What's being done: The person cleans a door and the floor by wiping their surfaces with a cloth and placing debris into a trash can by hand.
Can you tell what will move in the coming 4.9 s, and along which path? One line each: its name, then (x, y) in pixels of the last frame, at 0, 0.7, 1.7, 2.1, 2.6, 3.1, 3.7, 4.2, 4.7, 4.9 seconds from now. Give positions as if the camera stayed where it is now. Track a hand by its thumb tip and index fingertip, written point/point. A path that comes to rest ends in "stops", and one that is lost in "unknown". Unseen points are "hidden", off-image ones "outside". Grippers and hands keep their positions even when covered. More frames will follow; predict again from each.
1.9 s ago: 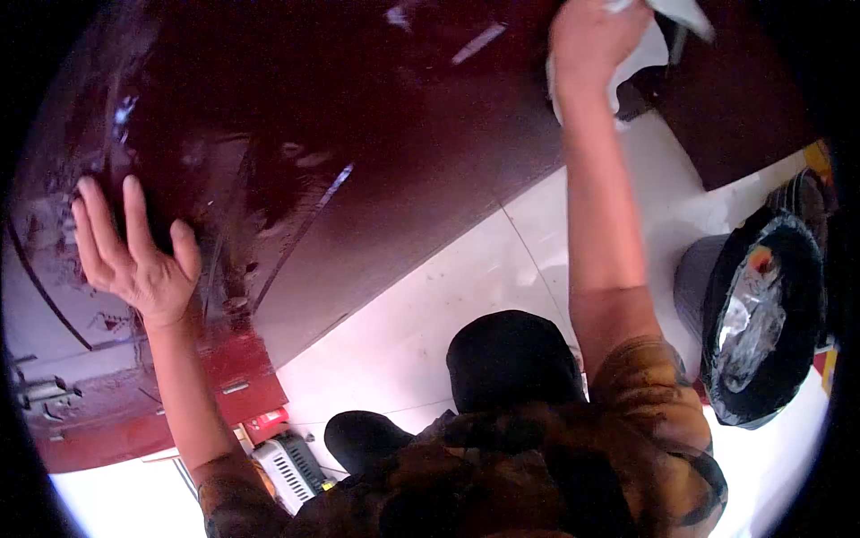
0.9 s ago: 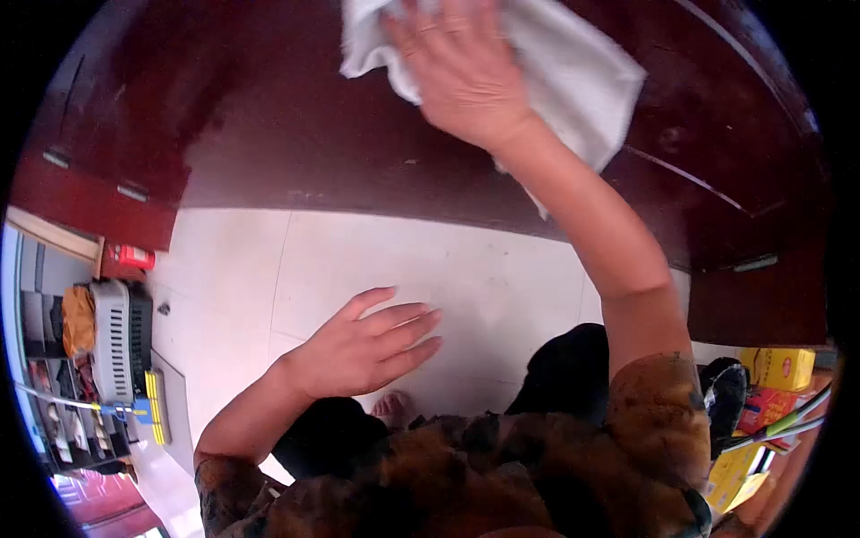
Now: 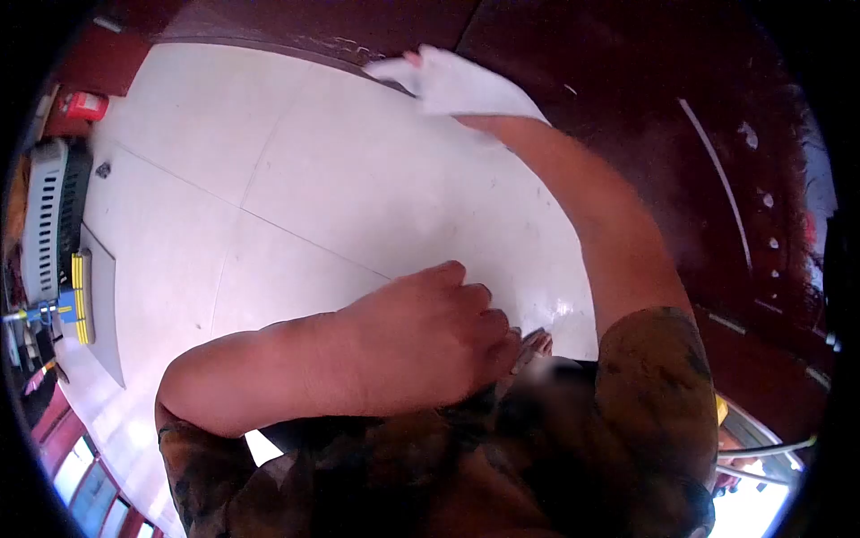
white cleaning cloth: (460, 87) (569, 259) (535, 155) (676, 266) (678, 202) (569, 148) (607, 230) (632, 239) (625, 203) (676, 254)
left hand: (461, 366)/(487, 340) (492, 335)/(490, 333) (534, 347)/(548, 328) (516, 353)/(539, 334) (504, 350)/(525, 331) (511, 357)/(537, 338) (515, 347)/(535, 326) (538, 334)/(552, 318) (570, 318)/(597, 295) (654, 274)/(647, 252)
right hand: (412, 91)/(391, 65) (612, 235)/(606, 232) (583, 173)/(580, 169) (699, 257)/(693, 252) (711, 239)/(701, 224) (624, 151)/(617, 151) (624, 228)/(625, 224) (673, 262)/(668, 255) (651, 215)/(649, 205) (688, 267)/(690, 247)

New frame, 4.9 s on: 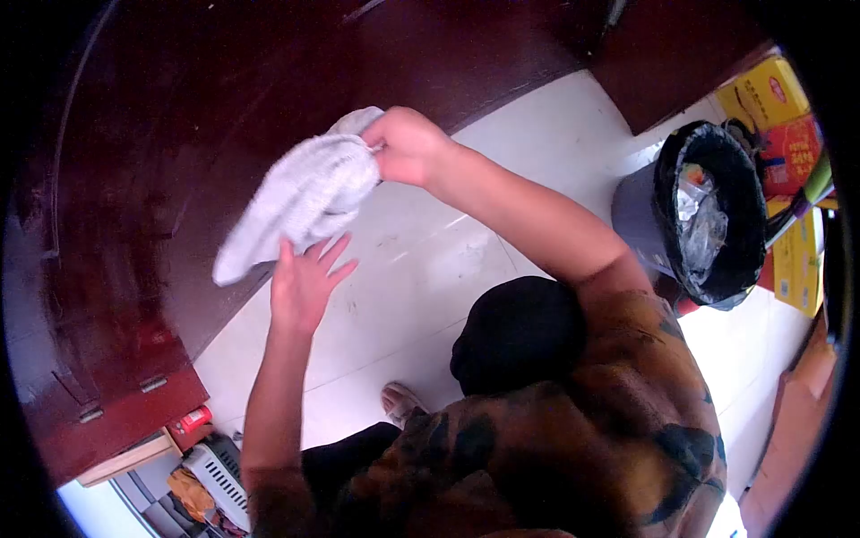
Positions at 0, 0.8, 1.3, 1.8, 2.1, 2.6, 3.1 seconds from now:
white cleaning cloth: (306, 195) (519, 30) (496, 61) (478, 102) (546, 80) (585, 46) (576, 73)
left hand: (302, 251)/(314, 224) (203, 61)/(188, 12) (219, 58)/(196, 8) (224, 56)/(202, 4) (213, 57)/(189, 8) (214, 52)/(191, 5) (204, 61)/(186, 16)
right hand: (355, 143)/(338, 133) (505, 40)/(547, 13) (495, 63)/(530, 35) (468, 95)/(496, 83) (507, 75)/(538, 72) (559, 41)/(591, 30) (559, 82)/(571, 76)

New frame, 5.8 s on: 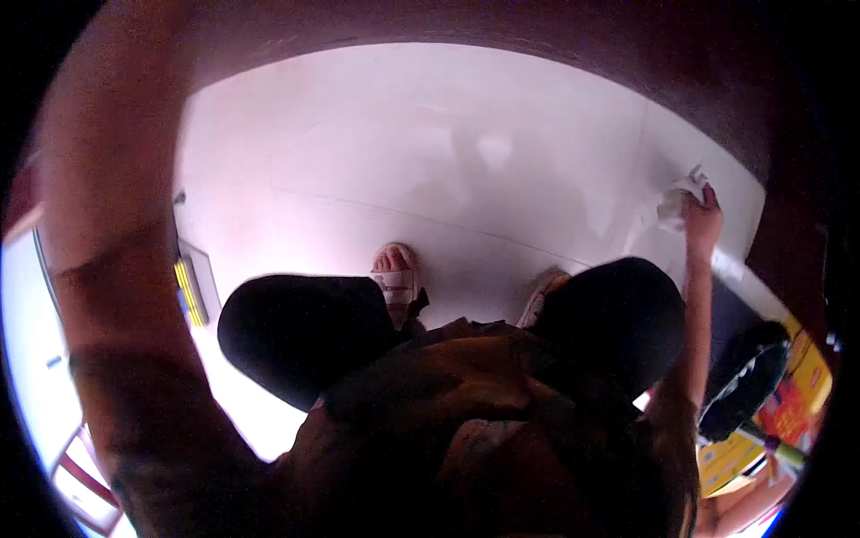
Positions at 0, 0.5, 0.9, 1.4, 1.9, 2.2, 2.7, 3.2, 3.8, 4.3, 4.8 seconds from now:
white cleaning cloth: (681, 202) (306, 218) (263, 159) (264, 147) (311, 79) (349, 193) (310, 202) (396, 190) (656, 192) (588, 215) (659, 341)
right hand: (685, 193)/(699, 181) (322, 252)/(301, 207) (471, 245)/(473, 238) (384, 226)/(379, 202) (405, 213)/(385, 183) (379, 236)/(371, 217) (425, 260)/(422, 243) (359, 253)/(355, 209) (653, 237)/(640, 200) (588, 246)/(583, 230) (646, 349)/(666, 357)

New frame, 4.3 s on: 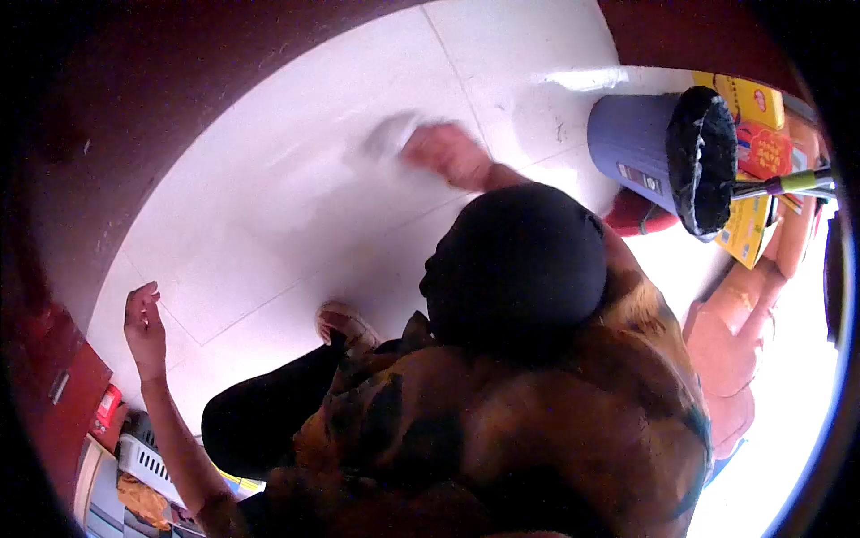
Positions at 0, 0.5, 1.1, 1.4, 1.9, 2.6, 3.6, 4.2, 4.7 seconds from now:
white cleaning cloth: (396, 141) (570, 172) (587, 45) (496, 25) (556, 46) (476, 95) (786, 202) (796, 241) (787, 215)
left hand: (149, 297)/(153, 285) (260, 206)/(273, 191) (320, 185)/(329, 172) (376, 134)/(383, 126) (400, 111)/(398, 101) (384, 126)/(387, 121) (446, 102)/(449, 95) (484, 91)/(483, 87) (496, 90)/(495, 84)
right hand: (420, 164)/(405, 156) (566, 189)/(589, 179) (592, 52)/(603, 41) (526, 38)/(510, 18) (532, 69)/(551, 52) (480, 118)/(475, 96) unknown

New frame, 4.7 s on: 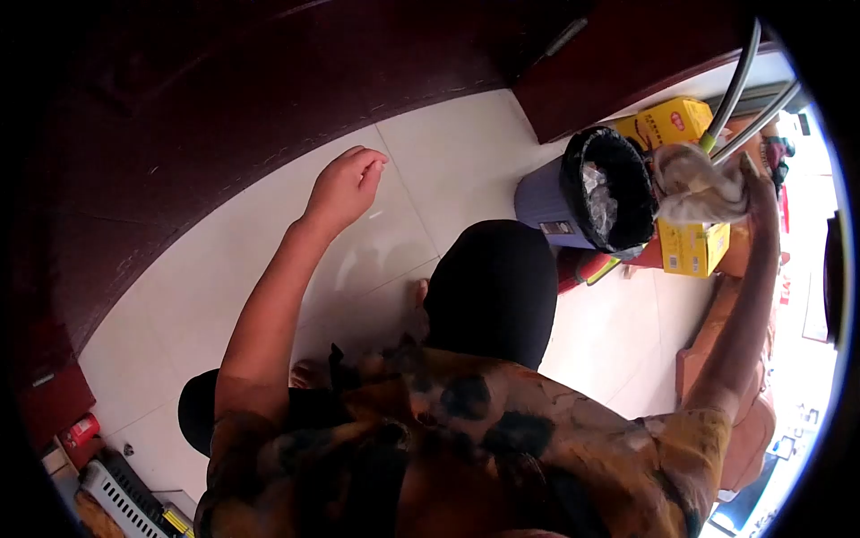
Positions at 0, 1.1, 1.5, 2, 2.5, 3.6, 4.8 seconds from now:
white cleaning cloth: (699, 186) (749, 185) (736, 199) (617, 79) (434, 73) (361, 99) (283, 17)
left hand: (377, 162)/(381, 160) (706, 150)/(704, 139) (712, 151)/(709, 144) outside (330, 61)/(337, 26) (350, 93)/(336, 65) (226, 176)/(231, 170)
right hand: (762, 156)/(749, 151) (783, 234)/(784, 231) (778, 222)/(783, 222) (711, 136)/(696, 112) (550, 48)/(536, 34) (442, 103)/(435, 53) (302, 31)/(284, 18)

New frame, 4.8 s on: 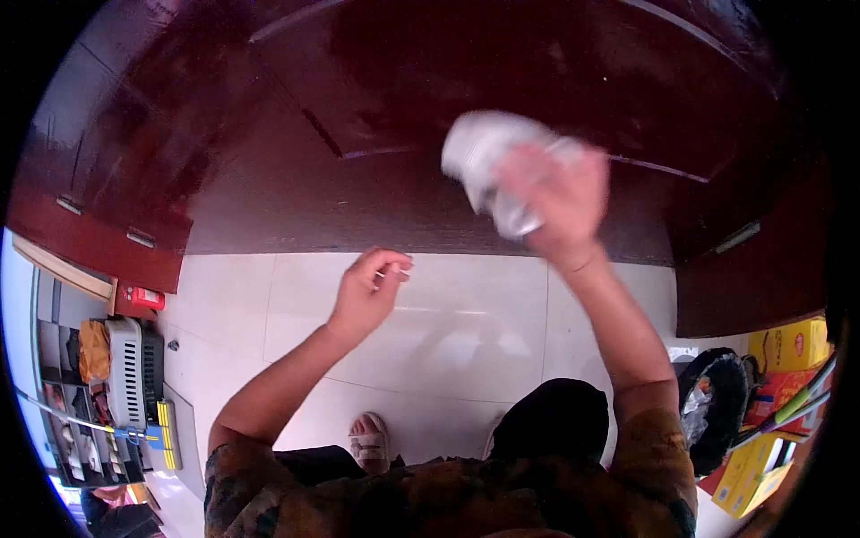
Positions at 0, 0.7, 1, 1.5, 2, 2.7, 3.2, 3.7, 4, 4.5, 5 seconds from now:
white cleaning cloth: (500, 164) (597, 55) (384, 210) (222, 125) (171, 87) (390, 277) (312, 244) outside (771, 133) (247, 69) (779, 122)
left hand: (398, 266)/(405, 262) (270, 196)/(281, 188) (238, 194)/(249, 186) (203, 201)/(215, 192) (172, 215)/(180, 204) (232, 214)/(245, 201) (301, 249)/(333, 228) (349, 235)/(380, 236) (354, 236)/(381, 242) (339, 303)/(368, 321) (347, 272)/(373, 290)
right hand: (513, 185)/(501, 170) (632, 53)/(666, 25) (401, 219)/(395, 214) (243, 130)/(229, 137) (153, 47)/(142, 44) (409, 265)/(383, 240) (332, 288)/(285, 248) (564, 15)/outside (777, 141)/(783, 114) (252, 107)/(237, 102) unknown

